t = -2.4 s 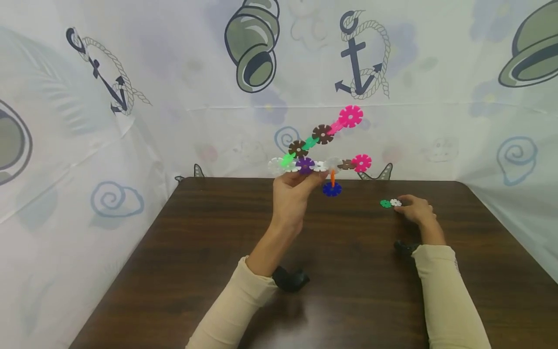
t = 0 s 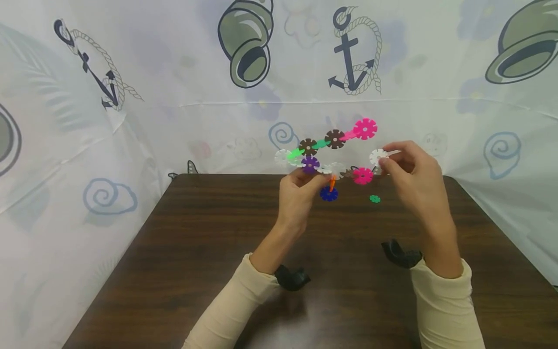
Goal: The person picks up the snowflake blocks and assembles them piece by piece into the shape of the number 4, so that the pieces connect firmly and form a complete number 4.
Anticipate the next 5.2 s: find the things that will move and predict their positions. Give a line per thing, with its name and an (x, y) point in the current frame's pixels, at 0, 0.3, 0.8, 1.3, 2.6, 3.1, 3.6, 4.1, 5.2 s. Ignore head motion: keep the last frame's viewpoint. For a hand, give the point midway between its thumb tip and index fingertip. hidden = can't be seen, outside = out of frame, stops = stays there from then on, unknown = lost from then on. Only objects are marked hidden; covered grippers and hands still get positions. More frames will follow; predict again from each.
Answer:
white snowflake block: (378, 158) (378, 154) (360, 160) (352, 161) (342, 163) (344, 161) (341, 162) stops
right hand: (373, 155) (375, 150) (356, 158) (349, 158) (336, 163) (339, 160) (392, 154) (405, 180) (384, 201)

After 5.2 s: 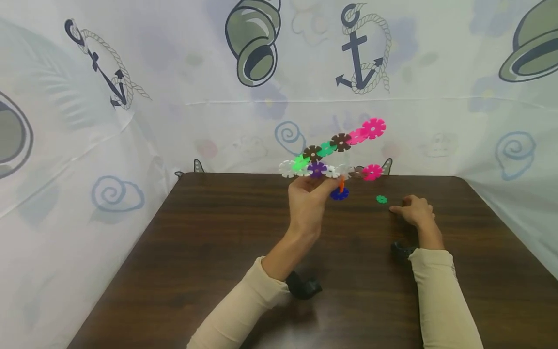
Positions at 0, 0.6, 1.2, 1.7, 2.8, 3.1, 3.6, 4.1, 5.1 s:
multicolored snowflake block assembly: (332, 163) (332, 165) (335, 163) (334, 164) (339, 166) (341, 167) (346, 171) (348, 173) (351, 184)
white snowflake block: (344, 160) (343, 161) (347, 160) (347, 159) (350, 163) (352, 164) (359, 167) (362, 170) (369, 183)
green snowflake block: (382, 199) (379, 201) (376, 205) (378, 185) (384, 152) (380, 153) (375, 154) (368, 158) (374, 171)
left hand: (333, 175) (333, 177) (335, 176) (335, 175) (339, 177) (341, 177) (346, 181) (347, 184) (350, 192)
right hand: (391, 202) (373, 199) (368, 205) (369, 185) (380, 151) (378, 151) (370, 155) (365, 156) (382, 144)

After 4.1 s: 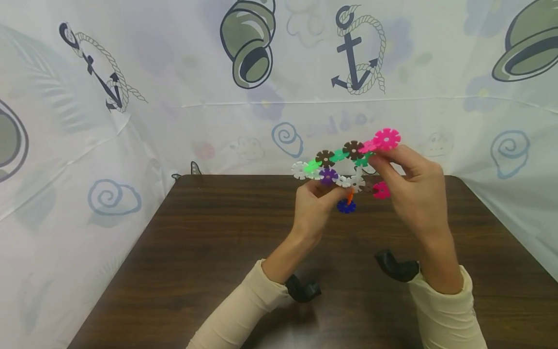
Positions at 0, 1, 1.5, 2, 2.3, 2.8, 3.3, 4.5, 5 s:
multicolored snowflake block assembly: (344, 174) (347, 184) (336, 185) (324, 190) (317, 194) (316, 201) (315, 206) (315, 214) (314, 216)
white snowflake block: (357, 171) (365, 183) (350, 181) (336, 187) (330, 191) (327, 198) (326, 203) (324, 211) (323, 213)
green snowflake block: (362, 158) (366, 171) (351, 170) (334, 175) (329, 180) (326, 186) (325, 191) (323, 201) (322, 203)
left hand: (343, 185) (347, 193) (338, 198) (323, 203) (318, 207) (315, 214) (315, 218) (314, 225) (313, 227)
right hand: (361, 156) (377, 144) (363, 146) (347, 154) (340, 159) (335, 168) (335, 175) (333, 189) (331, 192)

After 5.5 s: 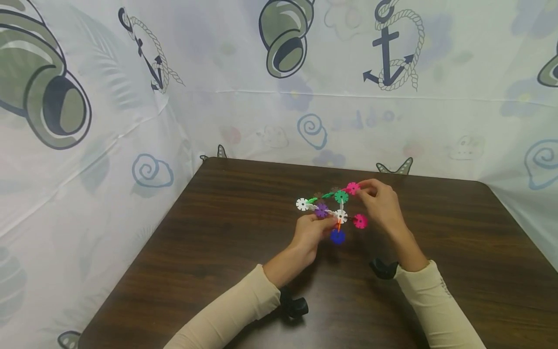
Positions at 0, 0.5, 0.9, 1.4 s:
multicolored snowflake block assembly: (332, 207) (331, 212) (330, 215) (329, 219)
white snowflake block: (341, 207) (339, 211) (339, 214) (337, 218)
green snowflake block: (341, 197) (339, 201) (339, 205) (337, 210)
left hand: (330, 217) (329, 221) (328, 224) (326, 228)
right hand: (351, 187) (349, 193) (347, 197) (344, 203)

